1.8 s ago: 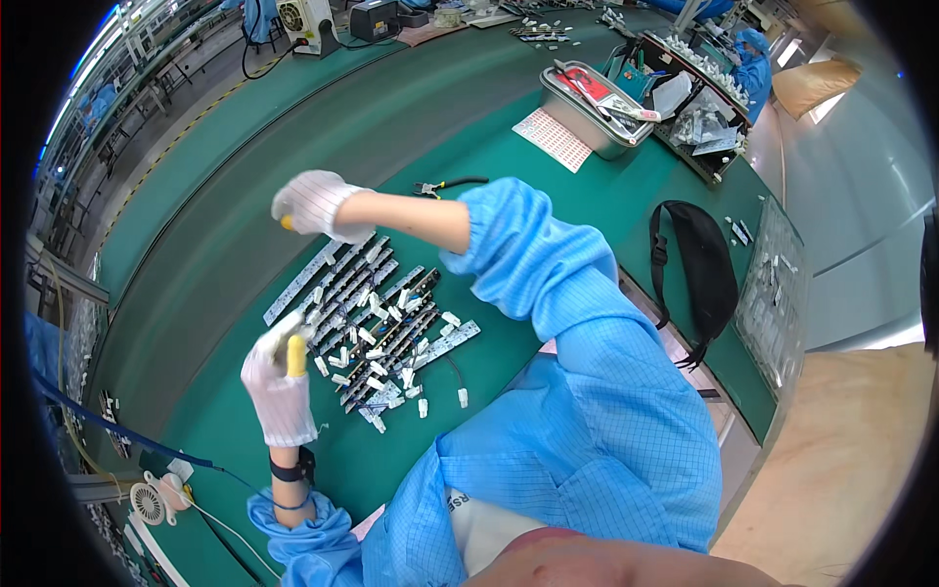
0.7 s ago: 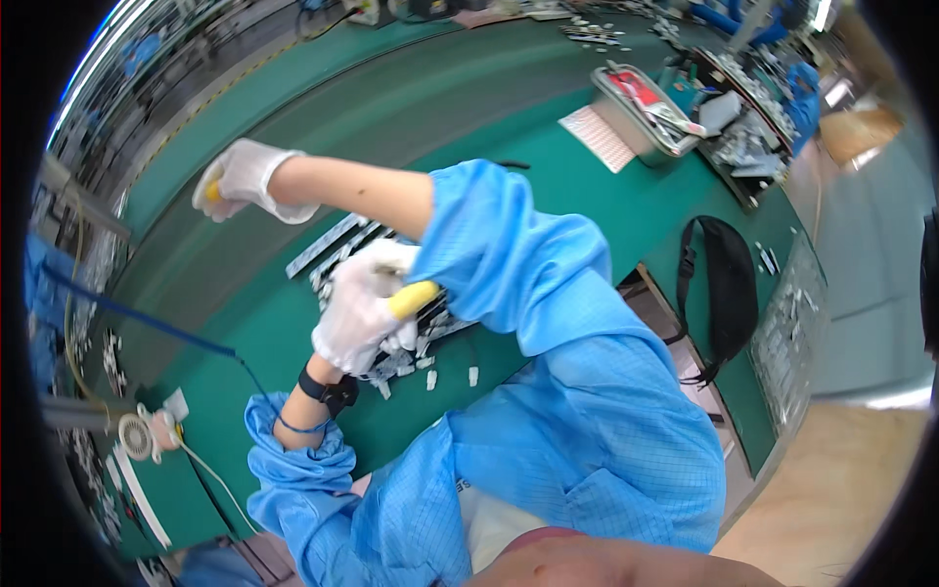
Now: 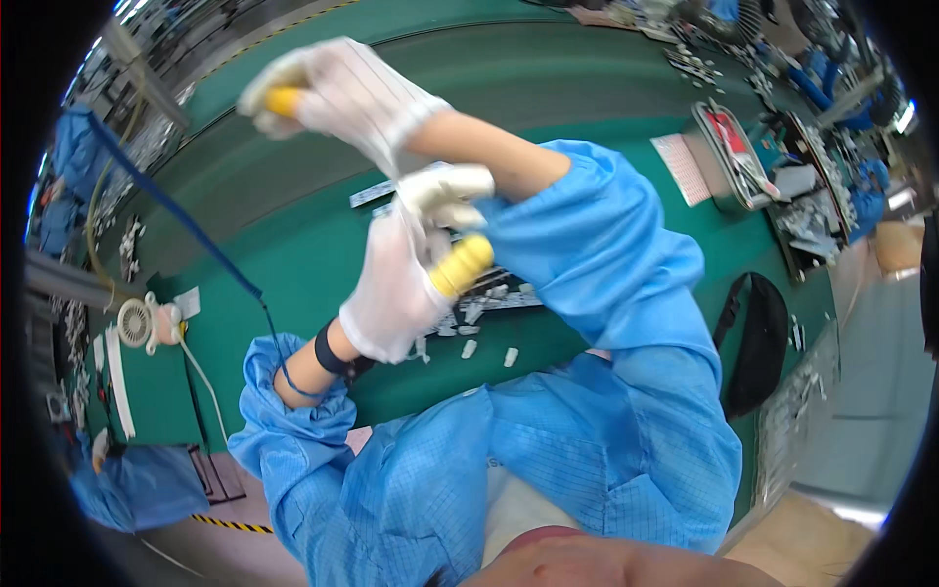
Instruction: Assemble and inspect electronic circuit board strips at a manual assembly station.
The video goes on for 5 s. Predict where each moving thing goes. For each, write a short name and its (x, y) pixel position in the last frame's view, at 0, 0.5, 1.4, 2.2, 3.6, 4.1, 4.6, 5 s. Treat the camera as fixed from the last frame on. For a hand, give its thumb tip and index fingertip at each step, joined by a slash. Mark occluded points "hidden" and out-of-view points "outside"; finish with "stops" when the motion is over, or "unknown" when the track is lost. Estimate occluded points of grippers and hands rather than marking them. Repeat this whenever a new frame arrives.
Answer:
left hand: (495, 248)/(484, 194) (295, 40)/(308, 17) (385, 83)/(388, 63) (316, 229)/(327, 203) (340, 229)/(347, 207) (265, 247)/(265, 240) (250, 274)/(254, 267) (253, 294)/(254, 286)
right hand: (297, 103)/(264, 99) (330, 237)/(298, 221) (353, 185)/(366, 176) (520, 171)/(513, 160) (546, 166)/(538, 162) (547, 141)/(537, 134) (536, 114)/(532, 113) (528, 114)/(521, 114)

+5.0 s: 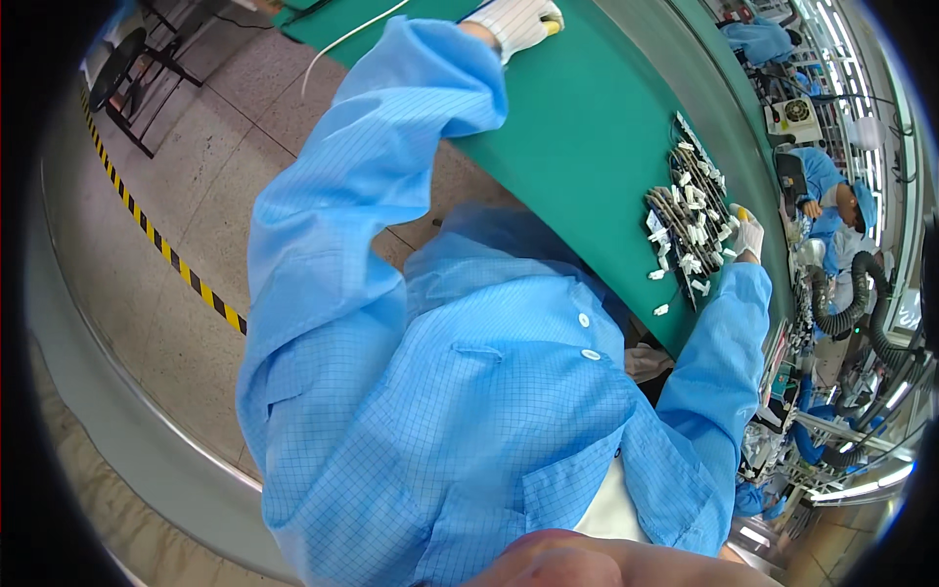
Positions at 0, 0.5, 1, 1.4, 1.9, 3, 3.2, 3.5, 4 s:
left hand: (559, 24)/(557, 23) (551, 72)/(569, 57) (536, 74)/(568, 59) (526, 77)/(561, 62) (520, 71)/(555, 59) (523, 61)/(559, 52) (525, 61)/(563, 53) (558, 58)/(589, 57) (658, 109)/(674, 94)
right hand: (741, 210)/(735, 204) (743, 227)/(733, 220) (743, 233)/(730, 225) (743, 229)/(730, 220) (734, 230)/(727, 216) (732, 218)/(725, 211) (726, 228)/(726, 209) (737, 221)/(732, 210) (718, 203)/(722, 190)

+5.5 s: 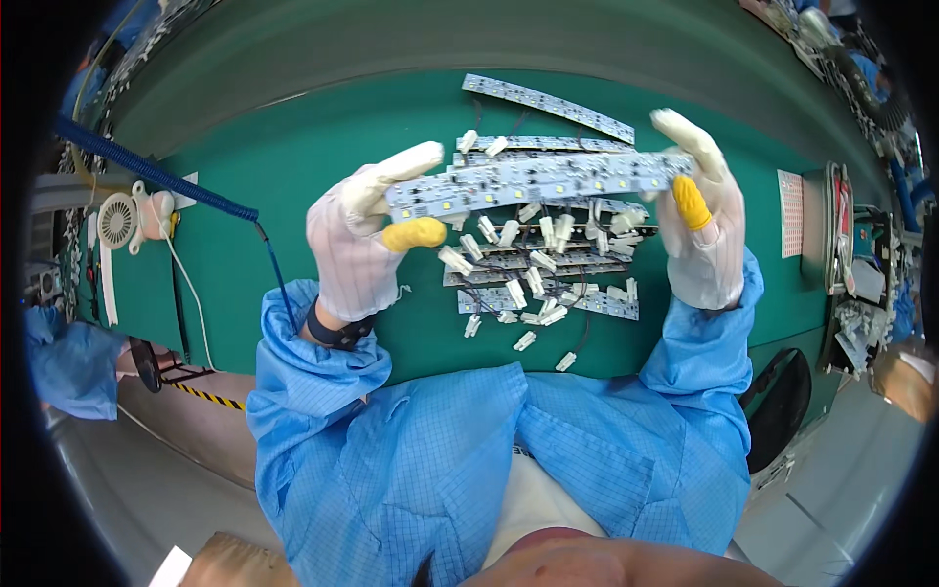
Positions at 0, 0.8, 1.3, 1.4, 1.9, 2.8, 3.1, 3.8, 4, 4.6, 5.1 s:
white LED circuit board strips with wire connectors: (537, 181) (554, 186) (550, 188) (551, 190) (546, 185) (553, 185) (558, 184) (552, 177) (542, 180) (546, 183) (553, 174)
left hand: (446, 223)/(420, 155) (440, 238)/(419, 167) (435, 232)/(417, 168) (434, 239)/(420, 170) (418, 216)/(405, 160) (386, 194)/(376, 139) (376, 184)/(368, 132) (375, 185)/(355, 134) (394, 206)/(374, 146) (386, 192)/(369, 138) (374, 176)/(357, 127)
right hand: (692, 186)/(658, 124) (722, 203)/(690, 132) (720, 202)/(693, 150) (725, 198)/(695, 148) (729, 203)/(696, 148) (701, 215)/(679, 162) (716, 238)/(664, 164) (710, 221)/(663, 161) (704, 195)/(665, 154) (705, 217)/(681, 163) (707, 220)/(675, 164)

